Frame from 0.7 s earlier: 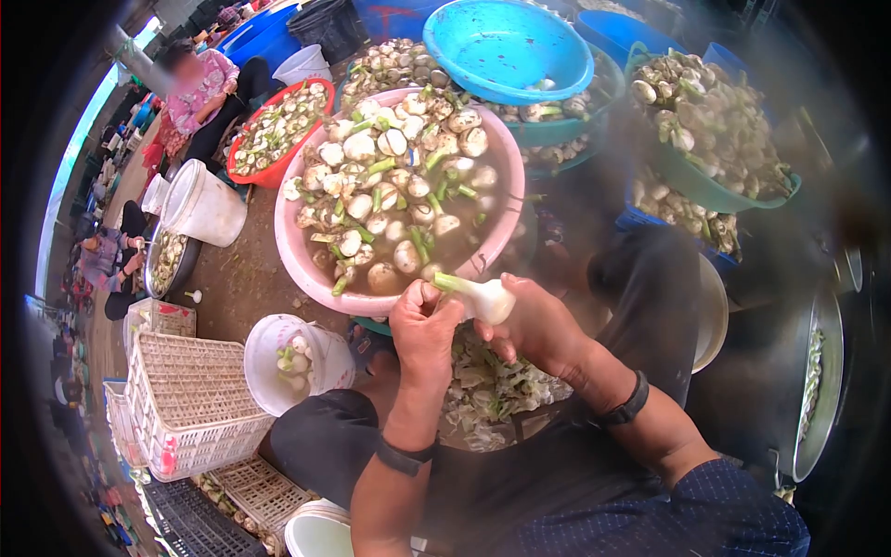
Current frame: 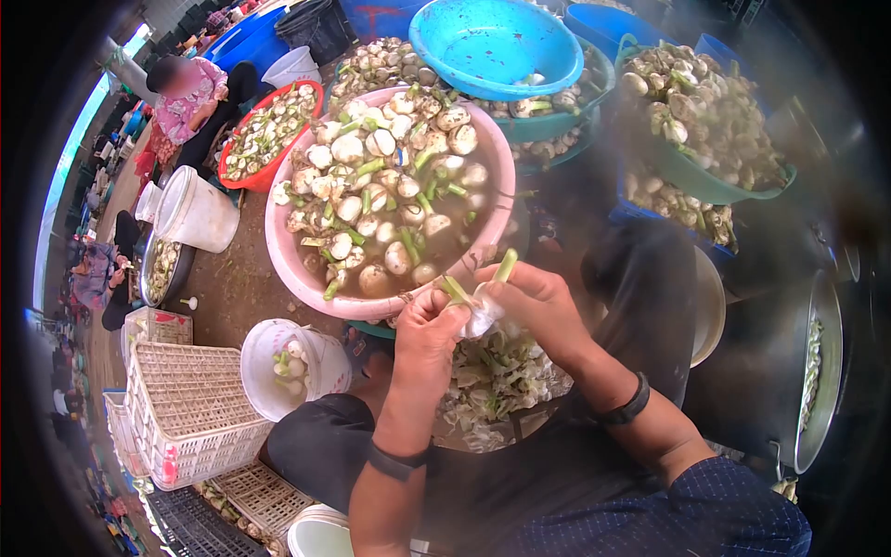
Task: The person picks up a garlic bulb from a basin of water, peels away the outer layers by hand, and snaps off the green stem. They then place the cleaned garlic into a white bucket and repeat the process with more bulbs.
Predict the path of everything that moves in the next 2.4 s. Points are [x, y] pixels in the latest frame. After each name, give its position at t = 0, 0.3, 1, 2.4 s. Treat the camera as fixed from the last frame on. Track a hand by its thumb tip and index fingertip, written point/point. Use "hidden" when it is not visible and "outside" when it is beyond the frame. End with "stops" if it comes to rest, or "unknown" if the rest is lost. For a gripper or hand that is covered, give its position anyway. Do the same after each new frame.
white garlic bulb with green stem: [487, 301] [496, 299] [488, 290] [481, 277]
left hand: [463, 304]/[459, 307] [459, 325]/[454, 328] [452, 297]/[458, 306] [450, 302]/[454, 282]
right hand: [493, 289]/[479, 284] [508, 276]/[483, 272] [506, 280]/[494, 262] [510, 269]/[505, 265]

